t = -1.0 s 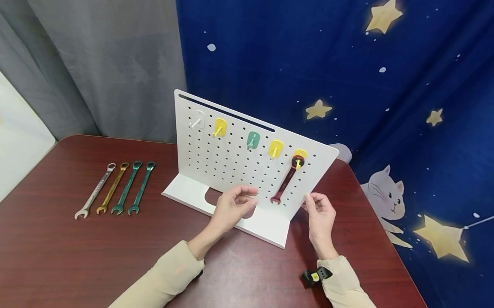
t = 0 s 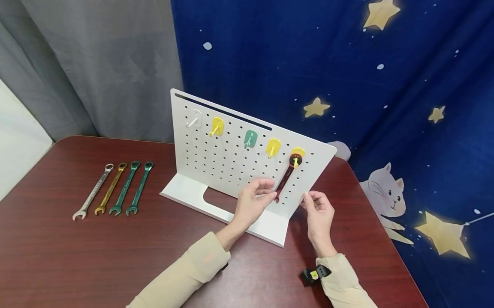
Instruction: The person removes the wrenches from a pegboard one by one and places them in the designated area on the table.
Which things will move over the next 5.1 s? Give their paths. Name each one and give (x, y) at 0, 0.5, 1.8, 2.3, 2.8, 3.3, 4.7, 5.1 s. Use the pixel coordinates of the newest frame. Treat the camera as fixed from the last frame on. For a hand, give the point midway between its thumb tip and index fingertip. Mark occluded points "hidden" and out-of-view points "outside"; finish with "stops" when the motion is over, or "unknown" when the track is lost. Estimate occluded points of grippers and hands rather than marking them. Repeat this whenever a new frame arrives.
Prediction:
red combination wrench: (286, 178) (288, 179) (289, 185) (288, 189) (286, 194) (283, 199) (267, 208) (251, 213)
left hand: (270, 190) (279, 188) (282, 193) (280, 199) (280, 203) (276, 208) (261, 217) (245, 221)

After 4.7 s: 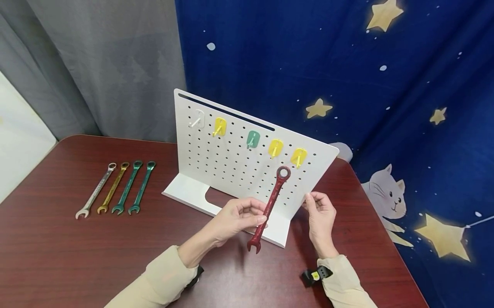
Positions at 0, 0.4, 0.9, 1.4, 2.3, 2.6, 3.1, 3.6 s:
red combination wrench: (269, 208) (253, 213) (236, 213) (217, 210) (188, 203) (178, 204) (166, 201) (152, 199)
left hand: (263, 217) (247, 221) (230, 221) (212, 218) (182, 211) (172, 211) (161, 207) (144, 204)

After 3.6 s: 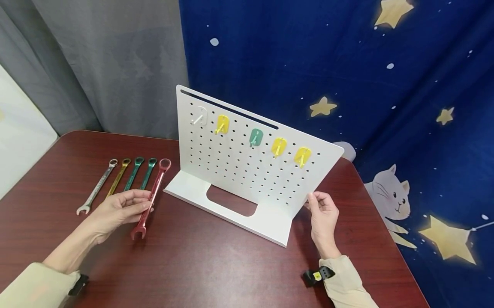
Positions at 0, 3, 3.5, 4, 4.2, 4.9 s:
red combination wrench: (153, 197) hidden hidden (82, 186) stops

